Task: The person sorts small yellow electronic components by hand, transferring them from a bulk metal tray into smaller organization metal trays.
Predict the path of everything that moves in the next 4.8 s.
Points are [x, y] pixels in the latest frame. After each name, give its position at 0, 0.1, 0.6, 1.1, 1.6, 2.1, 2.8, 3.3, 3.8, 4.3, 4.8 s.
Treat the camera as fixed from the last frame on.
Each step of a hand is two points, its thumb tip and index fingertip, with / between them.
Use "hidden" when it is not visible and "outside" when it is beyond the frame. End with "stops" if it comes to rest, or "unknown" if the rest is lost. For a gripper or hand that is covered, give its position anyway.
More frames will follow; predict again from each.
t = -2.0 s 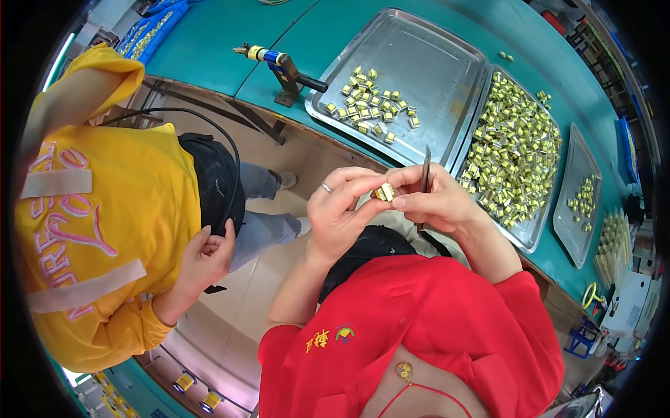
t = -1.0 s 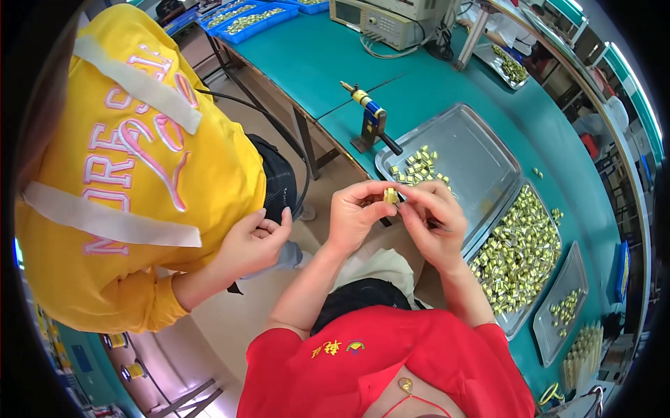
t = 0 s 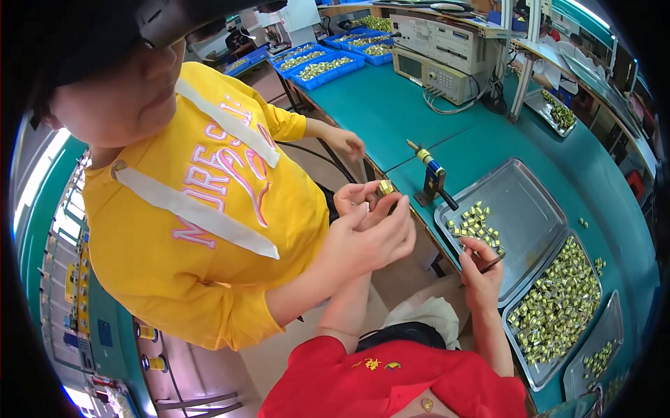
dark metal tweezers: [490, 263] [493, 266] [502, 275] hidden hidden hidden hidden hidden hidden [542, 354] [537, 355]
small yellow component: [385, 187] [383, 185] [369, 165] hidden hidden hidden hidden hidden hidden hidden hidden
small yellow component: hidden hidden hidden hidden [390, 320] [456, 344] [475, 319] [495, 313] [514, 307] [513, 319] [512, 326]
left hand: [374, 195]/[361, 182] [358, 189]/[370, 180] [343, 165]/[358, 175] [405, 235]/[411, 225] [398, 307]/[405, 300] [470, 338]/[482, 330] [481, 326]/[492, 304] [499, 301]/[504, 294] [511, 313]/[518, 300] [511, 323]/[520, 311] [510, 333]/[517, 318]
right hand: [461, 257]/[463, 242] [464, 259]/[466, 245] [474, 266]/[477, 254] [504, 301]/[498, 299] [504, 336]/[497, 331] [539, 369]/[527, 366] [543, 358]/[536, 362] [557, 342]/[563, 334] [557, 310]/[561, 303] [534, 343]/[533, 331] [520, 342]/[526, 331]

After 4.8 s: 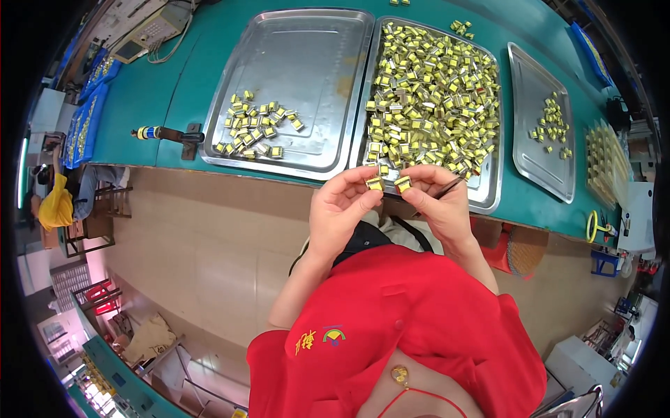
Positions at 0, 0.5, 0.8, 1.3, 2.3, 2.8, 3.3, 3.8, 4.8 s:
small yellow component: [402, 184] [403, 185] [398, 186] [400, 183] [398, 185] [398, 181] [395, 185] [394, 182] [373, 183]
left hand: [377, 195]/[374, 168] [380, 197]/[375, 173] [380, 200]/[375, 174] [367, 187]/[374, 165] [391, 196]/[390, 174] [388, 189]/[393, 168] [382, 177]/[399, 169] [390, 187]/[398, 167] [390, 179]/[399, 167]
right hand: [404, 192]/[403, 171] [402, 194]/[402, 173] [398, 197]/[399, 175] [400, 194]/[400, 173] [403, 194]/[401, 175] [399, 192]/[405, 174] [402, 195]/[403, 172] [412, 192]/[414, 167] [440, 131]/[445, 123]

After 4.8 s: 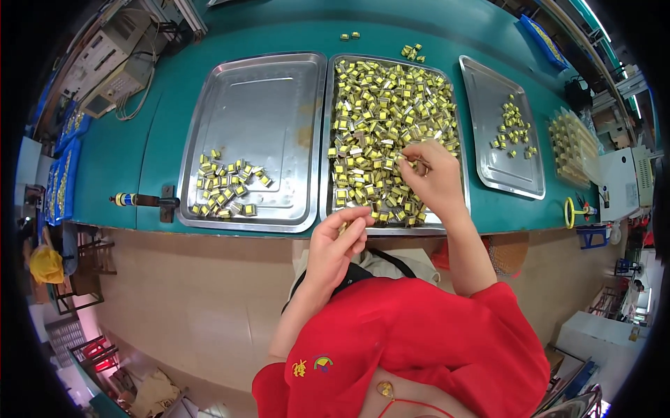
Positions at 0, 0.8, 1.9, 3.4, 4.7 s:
small yellow component: [344, 228] [359, 236] [362, 236] [352, 237] hidden
small yellow component: [403, 159] [388, 231] [379, 228] [364, 234] hidden
left hand: [360, 222]/[367, 208] [378, 237]/[377, 219] [374, 234]/[382, 213] [384, 241]/[380, 221] [372, 229]/[381, 211]
right hand: [402, 165]/[406, 157] [397, 238]/[392, 218] [389, 238]/[387, 218] [400, 228]/[394, 224] [387, 240]/[389, 217]

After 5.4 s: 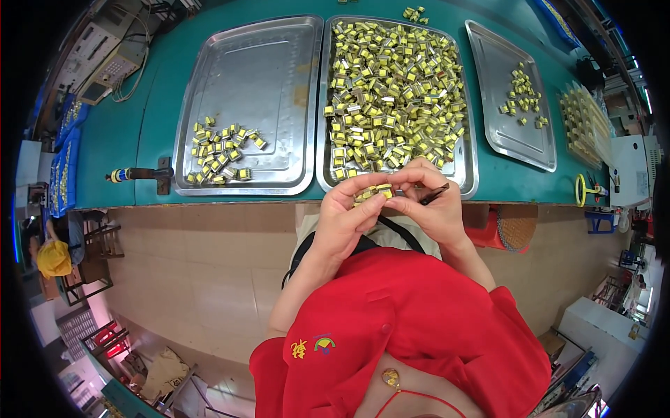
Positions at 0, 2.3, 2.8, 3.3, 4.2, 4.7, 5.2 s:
dark metal tweezers: [433, 194] [412, 180] [437, 177] [442, 193] hidden hidden [460, 166]
left hand: [380, 199]/[384, 177] [329, 161]/[325, 144] [260, 142]/[248, 124] unknown
right hand: [388, 201]/[391, 180] [401, 185]/[397, 171] [425, 176]/[425, 168] [429, 193]/[429, 186] [440, 174]/[440, 164] [442, 171]/[438, 162] [446, 170]/[445, 161]

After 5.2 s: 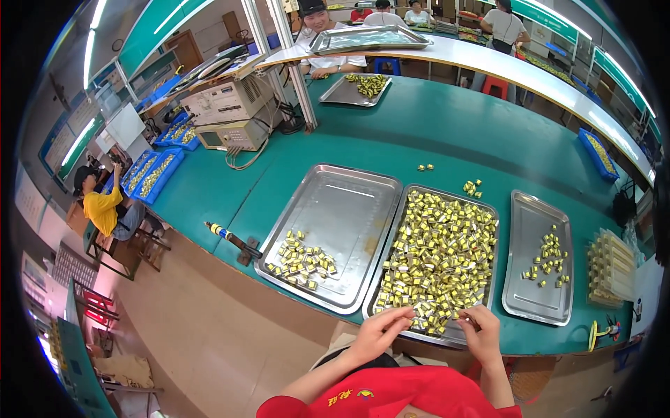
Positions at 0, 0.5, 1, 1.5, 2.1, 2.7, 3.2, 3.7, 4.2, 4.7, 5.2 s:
dark metal tweezers: [471, 322] [440, 314] [430, 312] [433, 320] [433, 324] hidden hidden hidden hidden hidden [465, 313]
small yellow component: hidden [415, 311] [403, 310] [407, 317] [405, 317] [405, 320] hidden hidden hidden [414, 333] [404, 327]
left hand: [403, 321]/[412, 307] [407, 317]/[415, 304] [397, 318]/[399, 301] [401, 325]/[404, 307] [395, 313]/[410, 308] [396, 318]/[407, 315] [411, 323]/[422, 319] [414, 317]/[422, 311] [415, 322]/[423, 317] [409, 331]/[419, 325] [395, 323]/[406, 319]
right hand: [460, 323]/[460, 316] [420, 320]/[421, 308] [409, 318]/[410, 302] [412, 325]/[413, 309] [410, 327]/[415, 308] [411, 326]/[419, 312] [415, 322]/[422, 319] [416, 317]/[421, 314] [422, 325]/[427, 321] [421, 334]/[427, 330] [462, 321]/[468, 316]

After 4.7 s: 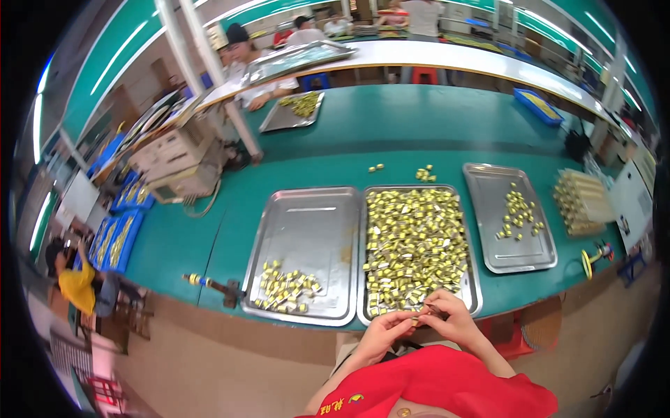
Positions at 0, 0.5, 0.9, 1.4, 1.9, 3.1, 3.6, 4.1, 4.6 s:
dark metal tweezers: hidden [455, 288] [459, 290] [435, 294] [427, 302] hidden [410, 298] [430, 286] [421, 285]
small yellow component: [415, 321] [402, 319] [395, 316] [388, 312] [382, 321] [374, 321] hidden hidden hidden
small yellow component: hidden hidden hidden [414, 302] [405, 311] [395, 310] [400, 311] [420, 295] [411, 294]
left hand: [409, 321]/[416, 312] [393, 318]/[402, 311] [386, 318]/[393, 308] [380, 314]/[387, 303] [400, 318]/[399, 304] [395, 319]/[392, 304] [314, 331]/[317, 319] [191, 302]/[194, 294] [138, 277]/[128, 262]
right hand: [422, 319]/[425, 314] [455, 295]/[459, 290] [456, 294]/[461, 288] [417, 304]/[413, 296] [410, 314]/[405, 304] [402, 314]/[397, 303] [406, 309]/[396, 306] [424, 293]/[418, 292] [414, 291]/[414, 292]

